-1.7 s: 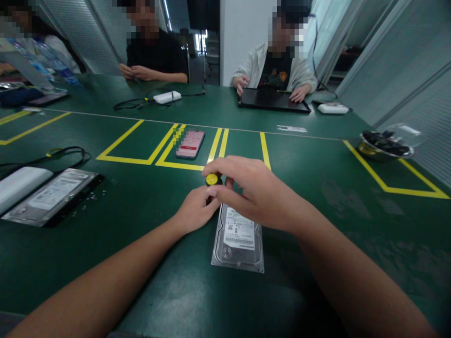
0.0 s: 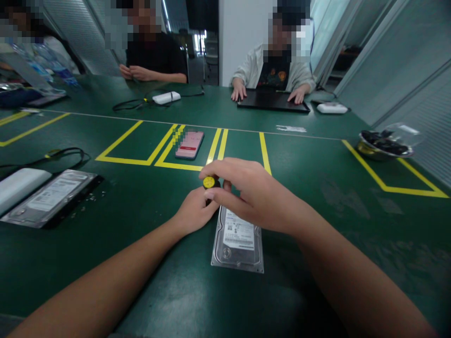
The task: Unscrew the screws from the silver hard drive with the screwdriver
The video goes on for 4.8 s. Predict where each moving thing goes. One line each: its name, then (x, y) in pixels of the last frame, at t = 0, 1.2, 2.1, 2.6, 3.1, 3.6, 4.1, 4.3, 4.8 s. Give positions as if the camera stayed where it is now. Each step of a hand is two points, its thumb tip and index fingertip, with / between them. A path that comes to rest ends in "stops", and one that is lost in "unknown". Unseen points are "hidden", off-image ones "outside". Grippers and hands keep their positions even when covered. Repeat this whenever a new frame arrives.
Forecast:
black and yellow screwdriver: (211, 184) (219, 177) (223, 180) stops
right hand: (206, 194)/(201, 182) (218, 177)/(206, 170) (221, 172)/(214, 172) (219, 173)/(216, 173) (222, 170)/(216, 168) (229, 168)/(217, 169) (229, 169)/(218, 172) stops

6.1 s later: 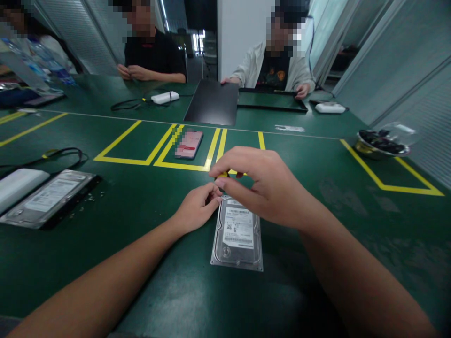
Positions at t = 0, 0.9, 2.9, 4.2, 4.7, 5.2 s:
right hand: (221, 181)/(212, 180) (219, 178)/(212, 177) (213, 185)/(202, 180) (219, 173)/(209, 172) stops

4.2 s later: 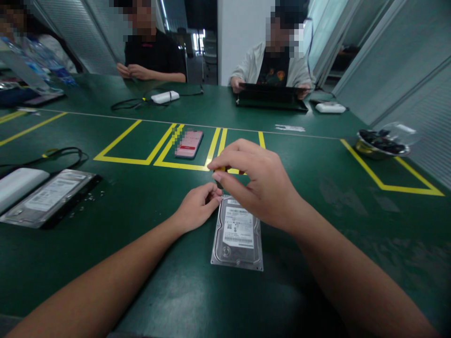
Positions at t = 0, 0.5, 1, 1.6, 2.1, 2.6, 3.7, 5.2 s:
black and yellow screwdriver: (221, 175) (220, 174) (222, 174) (220, 174) (215, 180) (218, 177) (222, 172) (231, 174)
right hand: (219, 173)/(209, 172) (216, 177)/(209, 173) (223, 173)/(210, 170) (220, 176)/(210, 175) (214, 184)/(204, 181) (213, 182)/(206, 174) (218, 175)/(214, 170) (233, 169)/(231, 165)

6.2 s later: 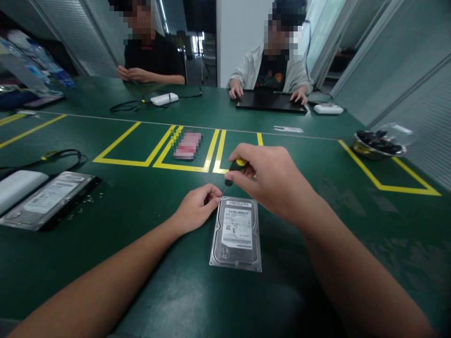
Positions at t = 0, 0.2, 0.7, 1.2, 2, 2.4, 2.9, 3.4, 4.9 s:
right hand: (230, 173)/(231, 164) (226, 176)/(236, 170) (229, 164)/(229, 165) (227, 165)/(220, 158) (225, 164)/(224, 154) (224, 159)/(227, 161) (221, 165)/(220, 161) (228, 161)/(218, 156) (221, 166)/(221, 161)

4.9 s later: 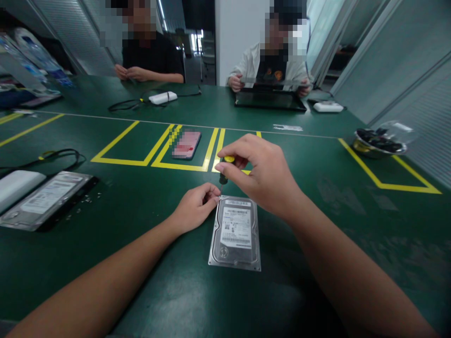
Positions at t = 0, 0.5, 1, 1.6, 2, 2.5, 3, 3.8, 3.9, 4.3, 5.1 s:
black and yellow screwdriver: (224, 174) (225, 173) (223, 175) (223, 173) (222, 173) (222, 172) (221, 172) (263, 190) (265, 192) (291, 196) (279, 208)
right hand: (218, 165)/(218, 160) (223, 163)/(216, 157) (221, 164)/(213, 157) (219, 165)/(216, 157) (220, 164)/(215, 157) (217, 168)/(211, 159) (218, 165)/(213, 157) (246, 193)/(242, 193) (247, 195)/(246, 197) (280, 202)/(275, 190) (278, 220)/(275, 214)

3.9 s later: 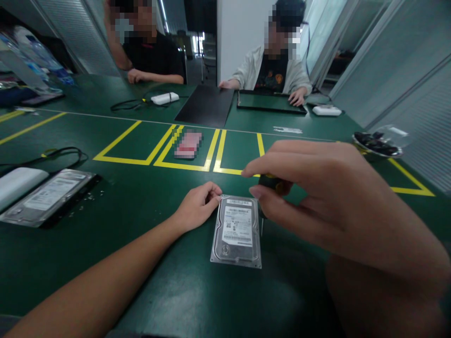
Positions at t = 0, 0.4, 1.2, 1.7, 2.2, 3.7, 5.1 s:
black and yellow screwdriver: (272, 187) (295, 190) (280, 207) (284, 203) (287, 195) (294, 213) (294, 213)
left hand: (219, 197)/(220, 197) (220, 197)/(223, 194) (221, 198)/(225, 198) (223, 198)/(226, 197) (222, 197)/(225, 196) (207, 189)/(208, 180) (103, 195)/(103, 201)
right hand: (254, 191)/(252, 193) (285, 197)/(279, 186) (278, 218)/(276, 212) (285, 219)/(282, 211) (277, 221)/(274, 210) (256, 271)/(244, 247) (257, 272)/(245, 247)

